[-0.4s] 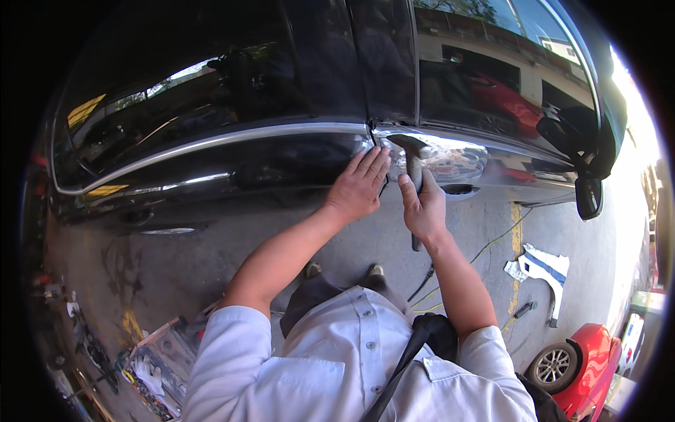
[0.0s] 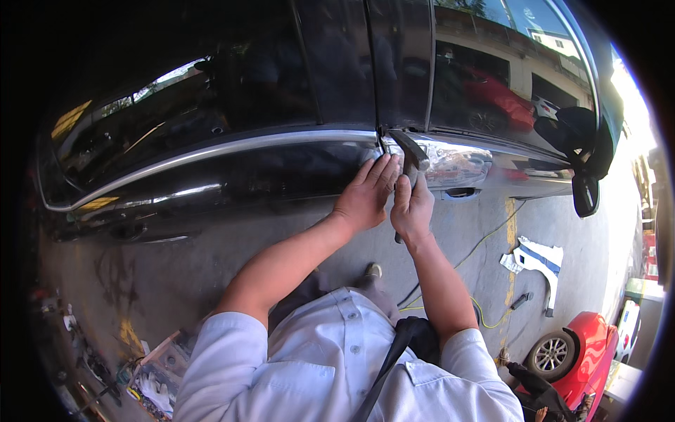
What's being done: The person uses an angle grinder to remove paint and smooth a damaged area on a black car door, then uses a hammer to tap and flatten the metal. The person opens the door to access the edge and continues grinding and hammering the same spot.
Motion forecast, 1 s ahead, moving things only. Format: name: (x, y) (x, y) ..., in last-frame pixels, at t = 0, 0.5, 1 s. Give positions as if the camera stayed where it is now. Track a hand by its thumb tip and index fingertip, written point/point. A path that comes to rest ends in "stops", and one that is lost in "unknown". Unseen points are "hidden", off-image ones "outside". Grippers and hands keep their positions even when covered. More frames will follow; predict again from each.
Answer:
metal body hammer: (410, 169) (463, 207) (498, 295)
left hand: (382, 198)/(395, 166) (381, 205)/(391, 165) (408, 189)/(434, 161)
right hand: (400, 178)/(403, 170) (452, 217)/(444, 219) (493, 299)/(480, 301)

